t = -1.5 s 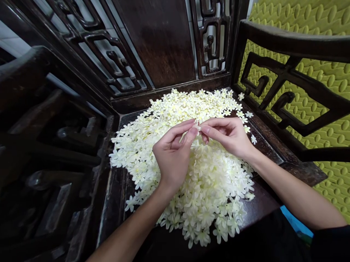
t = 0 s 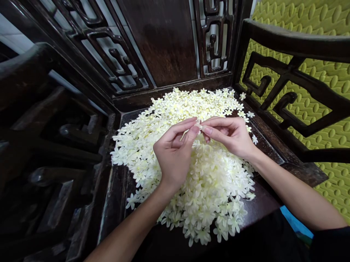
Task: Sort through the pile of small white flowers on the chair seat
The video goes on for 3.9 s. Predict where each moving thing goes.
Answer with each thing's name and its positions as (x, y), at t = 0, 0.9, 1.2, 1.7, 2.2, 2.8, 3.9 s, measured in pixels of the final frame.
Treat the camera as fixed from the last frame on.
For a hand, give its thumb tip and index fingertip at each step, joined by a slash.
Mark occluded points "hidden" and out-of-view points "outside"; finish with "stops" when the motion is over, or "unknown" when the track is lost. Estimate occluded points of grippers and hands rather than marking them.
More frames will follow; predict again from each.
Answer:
small white flower with thin stem: (199, 127) (200, 127) (200, 126) (199, 127) (206, 119) (198, 125) (199, 128)
left hand: (198, 128)/(197, 124) (202, 129)/(199, 127) (200, 128)/(196, 128) (197, 126)/(197, 127) (188, 126)/(184, 124) (198, 127)/(198, 128) (195, 127)/(195, 125)
right hand: (205, 133)/(199, 129) (203, 134)/(199, 129) (201, 134)/(198, 128) (202, 132)/(198, 129) (209, 119)/(208, 119) (202, 131)/(198, 128) (204, 134)/(197, 130)

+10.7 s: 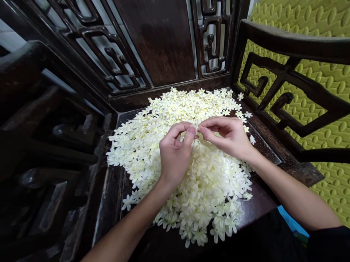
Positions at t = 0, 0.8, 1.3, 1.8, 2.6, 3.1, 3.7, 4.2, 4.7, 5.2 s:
left hand: (196, 128)/(196, 128) (184, 124)/(186, 129) (193, 127)/(194, 133) (196, 128)/(196, 133) (196, 127)/(194, 124) (190, 125)/(191, 127) (193, 127)/(192, 127) stops
right hand: (201, 133)/(196, 132) (205, 124)/(203, 123) (205, 132)/(200, 134) (203, 133)/(200, 137) (200, 136)/(199, 129) (198, 137)/(194, 133) (199, 136)/(195, 131) (200, 134)/(195, 130) stops

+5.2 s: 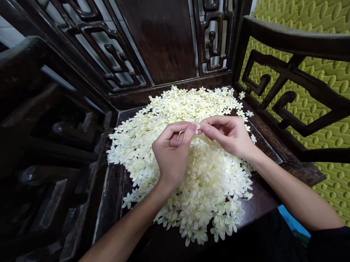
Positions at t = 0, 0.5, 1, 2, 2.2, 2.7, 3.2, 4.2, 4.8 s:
small white flower with thin stem: (198, 129) (198, 127) (208, 113) (198, 126) stops
left hand: (195, 126)/(193, 126) (197, 126)/(195, 128) (180, 122)/(176, 122) (197, 127)/(196, 124) (198, 128)/(195, 122) (198, 127)/(194, 125) stops
right hand: (202, 131)/(197, 130) (200, 131)/(198, 130) (211, 111)/(211, 117) (200, 131)/(197, 129) stops

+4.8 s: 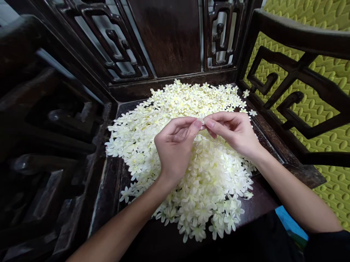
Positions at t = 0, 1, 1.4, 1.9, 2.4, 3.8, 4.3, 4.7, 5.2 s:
left hand: (202, 122)/(198, 121) (202, 123)/(196, 121) (201, 122)/(195, 122) (201, 122)/(195, 122) (200, 122)/(195, 122) (197, 120)/(198, 124) (205, 124)/(201, 124) (196, 120)/(197, 125) (185, 121)/(175, 117)
right hand: (206, 127)/(200, 125) (207, 128)/(201, 123) (208, 128)/(201, 122) (206, 128)/(200, 122) (206, 128)/(199, 123) (208, 118)/(206, 121) (204, 125)/(200, 125) (207, 120)/(204, 122) (208, 115)/(201, 121)

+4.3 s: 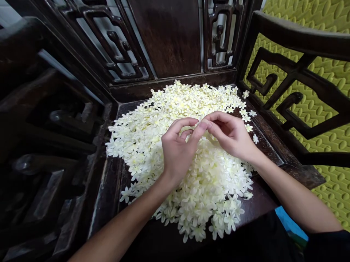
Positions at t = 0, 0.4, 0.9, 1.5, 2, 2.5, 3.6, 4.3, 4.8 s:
small cream-white flower: hidden hidden hidden (241, 112) (239, 112) (239, 109) (207, 121) (201, 124) (199, 125)
left hand: (205, 124)/(201, 124) (196, 120)/(197, 126) (186, 121)/(175, 117) (190, 124)/(181, 120) (192, 125)/(183, 120) (195, 126)/(186, 119) (208, 126)/(202, 119) (199, 121)/(196, 119) (199, 122)/(196, 122)
right hand: (204, 125)/(201, 125) (207, 121)/(204, 123) (208, 115)/(201, 121) (246, 115)/(243, 114) (238, 112)/(241, 114) (236, 113)/(238, 110) (211, 126)/(211, 122) (204, 135)/(198, 123) (202, 136)/(196, 124)

